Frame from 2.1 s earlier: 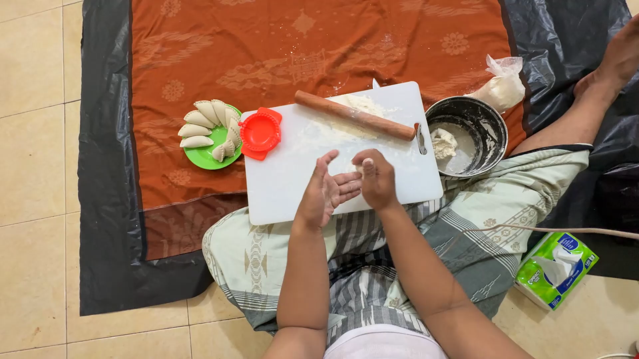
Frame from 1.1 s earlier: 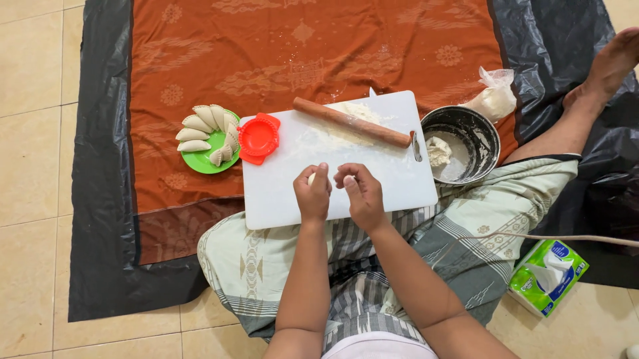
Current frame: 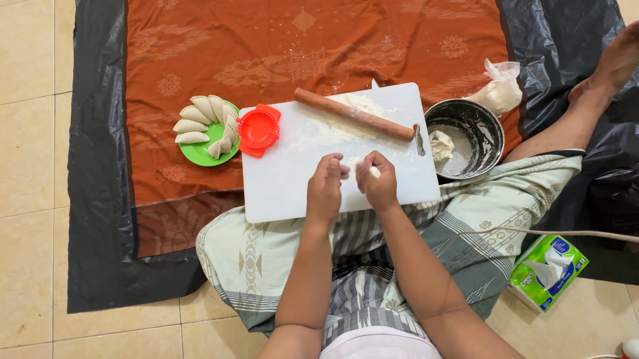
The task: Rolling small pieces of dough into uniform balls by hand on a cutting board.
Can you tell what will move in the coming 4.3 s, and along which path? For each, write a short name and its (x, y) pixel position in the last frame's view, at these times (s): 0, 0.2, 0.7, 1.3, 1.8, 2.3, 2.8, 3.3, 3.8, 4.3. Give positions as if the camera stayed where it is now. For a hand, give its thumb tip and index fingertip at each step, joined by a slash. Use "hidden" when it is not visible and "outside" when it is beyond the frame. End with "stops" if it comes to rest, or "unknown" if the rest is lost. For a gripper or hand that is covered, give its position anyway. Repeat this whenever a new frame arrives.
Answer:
small white dough ball: (373, 173) (346, 162) (325, 179) (375, 168) (349, 159) (318, 181) (370, 169) (351, 160) (317, 177) (356, 166)
left hand: (334, 159)/(344, 156) (344, 160)/(344, 147) (316, 155)/(324, 166) (336, 158)/(345, 155) (349, 161)/(347, 145) (296, 159)/(316, 171) (336, 164)/(350, 148) (352, 163)/(353, 145) (304, 158)/(317, 171) (346, 158)/(345, 147)
right hand: (363, 158)/(366, 173) (373, 158)/(359, 144) (353, 171)/(333, 157) (356, 158)/(366, 167) (382, 160)/(363, 143) (360, 179)/(336, 163) (355, 160)/(359, 164) (385, 156)/(362, 144) (355, 175)/(332, 162) (358, 159)/(355, 163)

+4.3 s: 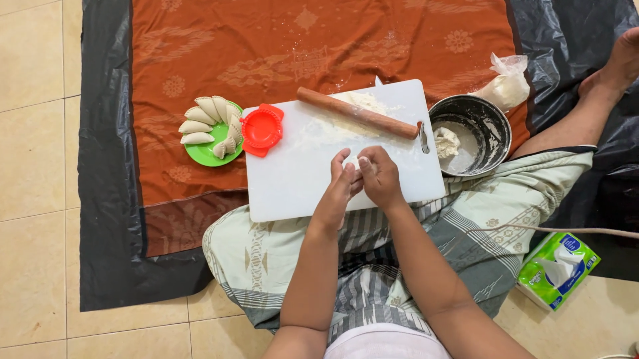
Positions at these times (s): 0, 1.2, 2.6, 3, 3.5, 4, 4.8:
small white dough ball: (360, 166) (343, 176) (338, 180) (370, 177) (353, 165) (326, 184) (365, 186)
left hand: (349, 158)/(349, 147) (327, 157)/(338, 163) (326, 159)/(341, 168) (360, 159)/(357, 151) (357, 167)/(354, 149) (316, 163)/(329, 181) (341, 167)/(354, 156)
right hand: (363, 159)/(359, 162) (357, 183)/(341, 158) (354, 191)/(338, 165) (367, 170)/(362, 171) (384, 162)/(367, 146) (351, 189)/(336, 164) (348, 180)/(357, 179)

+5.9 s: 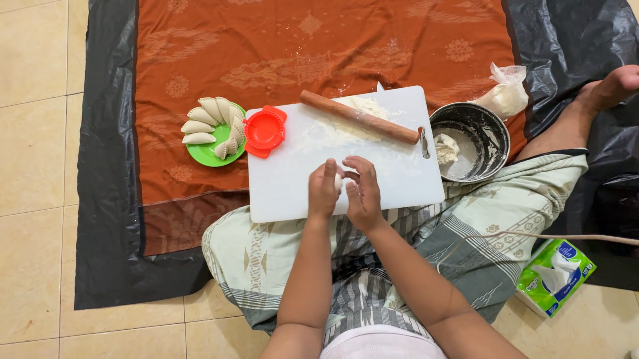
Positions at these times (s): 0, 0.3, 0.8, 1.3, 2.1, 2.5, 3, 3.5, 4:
small white dough ball: (337, 182) (355, 184) (383, 178) (383, 176) (382, 174) (376, 186) (318, 180) (365, 176) (382, 176)
left hand: (328, 160)/(343, 178) (348, 158)/(342, 157) (339, 161)/(341, 158) (314, 160)/(326, 166) (351, 165)/(361, 154) (347, 165)/(351, 158) (325, 159)/(330, 176) (356, 160)/(349, 156) (351, 163)/(347, 158)
right hand: (351, 180)/(345, 159) (355, 173)/(351, 177) (361, 172)/(376, 174) (358, 194)/(340, 157) (364, 161)/(373, 159) (380, 159)/(374, 154) (356, 178)/(340, 176) (367, 175)/(361, 164) (366, 169)/(381, 156)

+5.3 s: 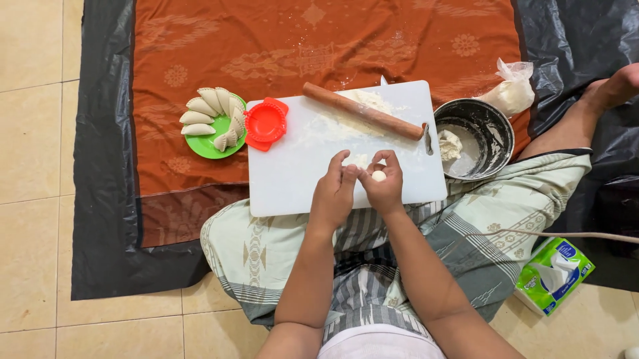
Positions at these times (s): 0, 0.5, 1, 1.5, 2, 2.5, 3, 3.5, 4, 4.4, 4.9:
small white dough ball: (378, 177) (312, 176) (342, 175) (372, 174) (304, 186) (339, 182) (371, 179) (305, 182) (340, 182) (366, 182) (311, 180)
left hand: (353, 165)/(349, 154) (313, 157)/(319, 162) (340, 161)/(329, 155) (337, 161)/(331, 150) (287, 166)/(306, 170) (315, 163)/(325, 152) (324, 163)/(339, 155) (278, 169)/(310, 172) (316, 158)/(331, 149) (341, 161)/(346, 154) (297, 161)/(311, 169)
right hand: (356, 169)/(375, 162) (353, 184)/(338, 164) (355, 175)/(343, 173) (351, 166)/(367, 170) (339, 184)/(323, 176) (358, 176)/(345, 174) (349, 167)/(364, 166) (338, 182)/(323, 166) (361, 174)/(346, 173) (371, 159)/(363, 180) (350, 179)/(344, 159)

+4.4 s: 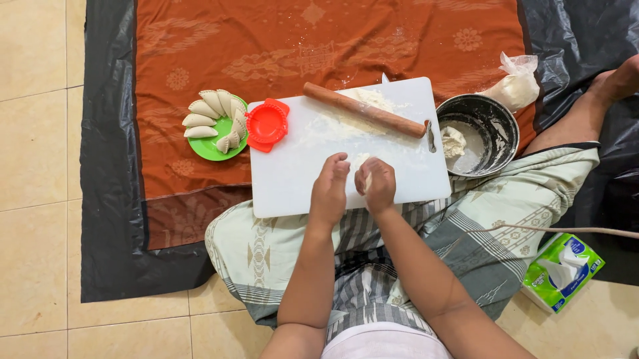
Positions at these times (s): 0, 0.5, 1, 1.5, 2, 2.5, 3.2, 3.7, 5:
small white dough ball: (367, 182) (312, 181) (360, 173) (342, 178) (324, 183) hidden hidden (341, 182) (322, 183)
left hand: (341, 161)/(346, 154) (298, 162)/(312, 170) (335, 162)/(336, 151) (348, 167)/(352, 151) (313, 162)/(325, 175) (345, 173)/(346, 152) (321, 166)/(328, 157) (325, 163)/(335, 160) (304, 164)/(318, 161)
right hand: (372, 158)/(365, 180) (350, 179)/(344, 159) (354, 168)/(350, 161) (368, 161)/(355, 153) (342, 190)/(332, 163) (365, 160)/(360, 165) (368, 177)/(353, 149) (351, 186)/(329, 166) (343, 191)/(327, 164)

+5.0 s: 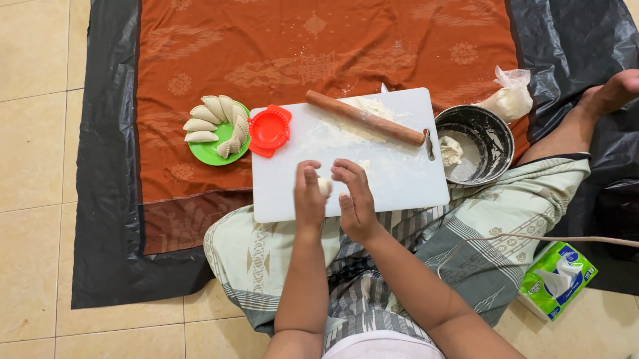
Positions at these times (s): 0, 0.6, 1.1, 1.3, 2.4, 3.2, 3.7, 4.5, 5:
small white dough ball: (323, 186) (374, 182) (317, 187) (324, 187) (369, 178) (375, 181) (378, 183) (315, 199) hidden
left hand: (306, 166)/(320, 165) (333, 168)/(336, 162) (303, 170)/(321, 178) (308, 168)/(330, 178) (360, 174)/(359, 159) (336, 172)/(340, 159) (345, 177)/(347, 161) (277, 191)/(317, 185) (330, 173)/(339, 158)
right hand: (345, 194)/(330, 167) (360, 172)/(368, 170) (349, 184)/(334, 174) (349, 196)/(334, 169) (392, 164)/(376, 156) (354, 189)/(339, 188) (356, 176)/(378, 171) (351, 193)/(338, 182) (370, 173)/(355, 176)

